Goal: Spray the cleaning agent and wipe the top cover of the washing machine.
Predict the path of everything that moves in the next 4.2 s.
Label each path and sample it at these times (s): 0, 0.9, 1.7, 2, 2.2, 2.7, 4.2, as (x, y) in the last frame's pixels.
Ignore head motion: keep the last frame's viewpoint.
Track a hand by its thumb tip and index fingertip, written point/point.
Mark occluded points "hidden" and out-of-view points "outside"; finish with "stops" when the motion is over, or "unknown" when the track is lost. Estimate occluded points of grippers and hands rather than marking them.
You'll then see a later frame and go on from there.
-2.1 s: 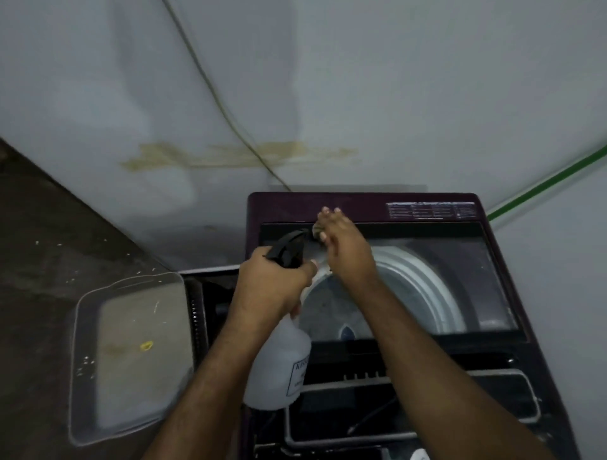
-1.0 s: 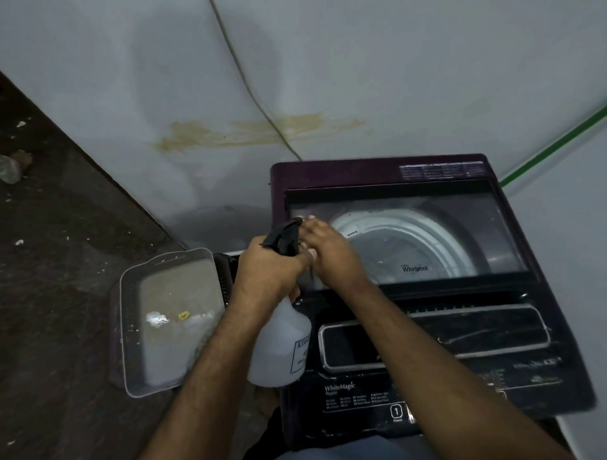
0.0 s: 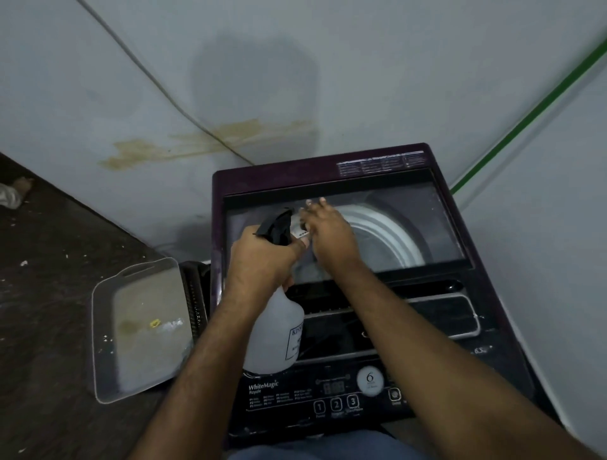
white spray bottle with black trigger: (274, 318) (380, 310) (385, 304) (379, 309) (378, 307) (305, 317) (250, 329)
brown patterned cloth: (305, 224) (410, 208) (406, 218) (421, 220) (431, 222) (339, 192) hidden
left hand: (304, 239)/(292, 244) (411, 247)/(400, 248) (425, 231)/(408, 239) (419, 240)/(403, 243) (414, 236)/(401, 243) (334, 241)/(323, 247) (284, 254)/(276, 261)
right hand: (313, 231)/(302, 210) (420, 214)/(412, 197) (414, 225)/(404, 211) (405, 249)/(392, 231) (441, 228)/(430, 216) (346, 196)/(345, 177) (269, 276)/(273, 243)

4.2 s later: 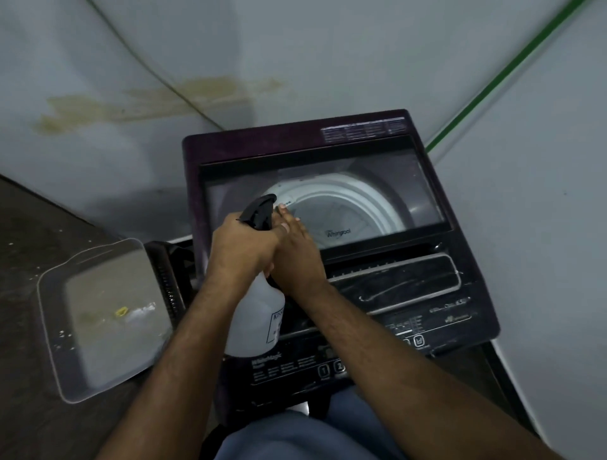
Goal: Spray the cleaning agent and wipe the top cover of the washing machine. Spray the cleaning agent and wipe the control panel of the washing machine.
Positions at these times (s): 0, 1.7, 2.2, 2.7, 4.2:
white spray bottle with black trigger: (254, 304) (361, 267) (251, 396) outside outside
brown patterned cloth: hidden hidden (274, 266) (249, 303) (239, 313)
left hand: (284, 223)/(275, 232) (385, 188)/(373, 194) (272, 290)/(266, 299) (228, 377)/(217, 393) (202, 429)/(191, 439)

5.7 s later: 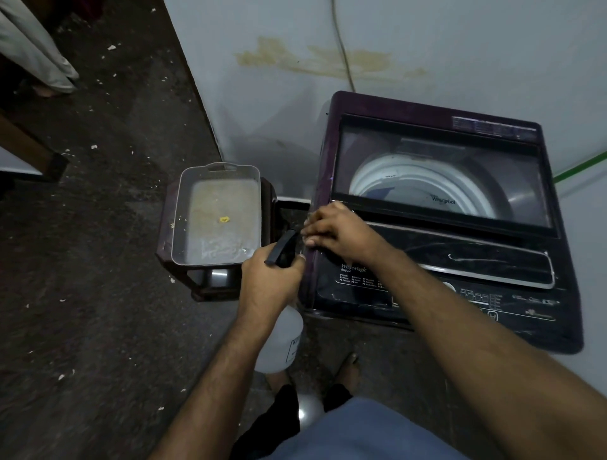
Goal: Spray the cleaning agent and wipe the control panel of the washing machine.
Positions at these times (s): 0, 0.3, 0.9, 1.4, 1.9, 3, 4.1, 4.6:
white spray bottle with black trigger: (282, 327) (271, 332) (278, 333) (284, 329) (282, 338) (295, 301) (287, 381) (336, 416)
brown patterned cloth: (309, 228) (293, 230) (309, 232) (358, 262) (355, 220) (328, 183) (351, 265) (374, 266)
left hand: (300, 253)/(298, 262) (289, 253)/(287, 263) (301, 254)/(299, 263) (305, 252)/(304, 267) (303, 261)/(302, 272) (306, 234)/(303, 247) (306, 302)/(307, 315) (347, 326)/(353, 339)
right hand: (308, 245)/(304, 235) (294, 242)/(290, 236) (318, 254)/(304, 243) (317, 262)/(314, 229) (322, 202)/(325, 174) (324, 197)/(327, 170) (307, 268)/(307, 235) (325, 309)/(308, 290)

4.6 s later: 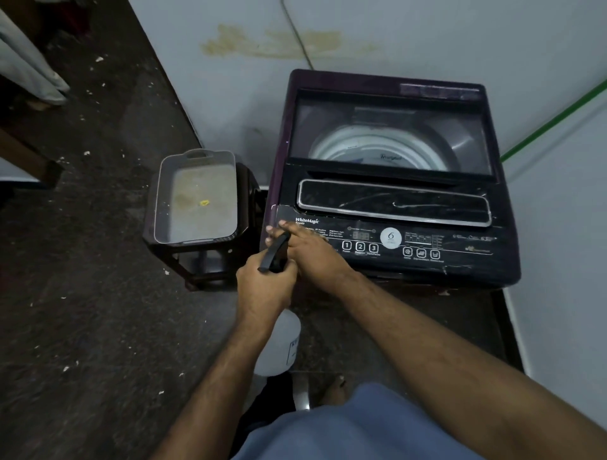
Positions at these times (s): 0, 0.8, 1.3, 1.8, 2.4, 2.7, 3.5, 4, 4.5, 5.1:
white spray bottle with black trigger: (280, 330) (294, 303) (283, 291) (331, 296) (397, 303) (407, 304) (438, 290) (447, 292) (450, 293) (389, 290)
brown patterned cloth: (324, 216) (358, 213) (362, 202) (388, 203) (446, 196) (453, 199) (494, 201) (511, 204) (500, 207) (400, 196)
left hand: (291, 259)/(293, 265) (321, 232)/(314, 239) (318, 232)/(309, 240) (355, 234)/(349, 242) (410, 238)/(404, 249) (419, 242)/(417, 254) (463, 234)/(454, 242) (474, 237)/(464, 244) (471, 236)/(466, 245) (403, 227)/(399, 238)
right hand: (284, 259)/(268, 243) (372, 196)/(365, 183) (375, 187)/(368, 174) (401, 186)/(393, 173) (458, 181)/(447, 171) (465, 183)/(457, 171) (508, 184)/(502, 171) (526, 190)/(521, 174) (514, 184)/(507, 170) (409, 200)/(398, 186)

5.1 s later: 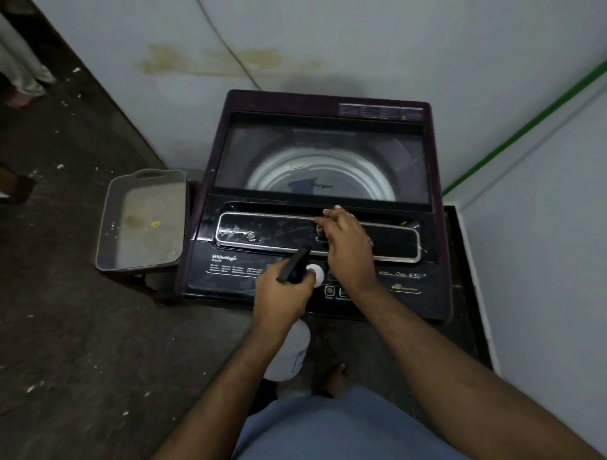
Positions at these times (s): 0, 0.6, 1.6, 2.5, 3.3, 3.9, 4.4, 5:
white spray bottle with black trigger: (289, 341) (195, 334) (289, 326) (280, 324) (172, 306) (266, 300) (354, 286) (282, 290)
brown patterned cloth: (322, 230) (210, 224) (329, 230) (309, 224) (246, 222) (323, 211) (388, 202) (359, 195)
left hand: (311, 269)/(305, 282) (217, 261)/(214, 273) (322, 259)/(316, 271) (314, 253)/(306, 270) (210, 237)/(207, 243) (303, 236)/(300, 243) (392, 225)/(388, 232) (307, 223)/(296, 224)
right hand: (331, 234)/(320, 220) (216, 232)/(205, 217) (328, 247)/(324, 241) (315, 228)/(316, 204) (216, 244)/(202, 233) (286, 233)/(278, 214) (398, 208)/(387, 194) (355, 176)/(348, 164)

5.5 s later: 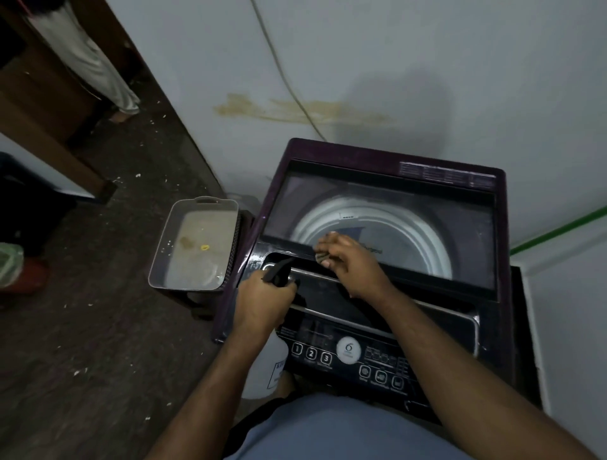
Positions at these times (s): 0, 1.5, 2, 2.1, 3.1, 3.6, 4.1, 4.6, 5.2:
white spray bottle with black trigger: (267, 356) (360, 350) (402, 366) (403, 369) (404, 405) (394, 424) outside (399, 444) (451, 381)
brown patterned cloth: (324, 257) (397, 272) (461, 281) (469, 287) (475, 303) (483, 324) (471, 379) (481, 351) (471, 265)
left hand: (292, 281)/(287, 289) (396, 281)/(391, 292) (454, 303)/(449, 307) (457, 307)/(451, 314) (476, 355)/(460, 350) (464, 365)/(457, 375) (434, 436)/(419, 434) (465, 379)/(456, 390) (492, 310)/(487, 323)
right hand: (325, 263)/(316, 250) (402, 289)/(388, 281) (465, 298)/(452, 287) (473, 299)/(460, 286) (476, 307)/(469, 290) (490, 335)/(481, 314) (478, 388)/(471, 365) (492, 357)/(483, 332) (482, 270)/(470, 253)

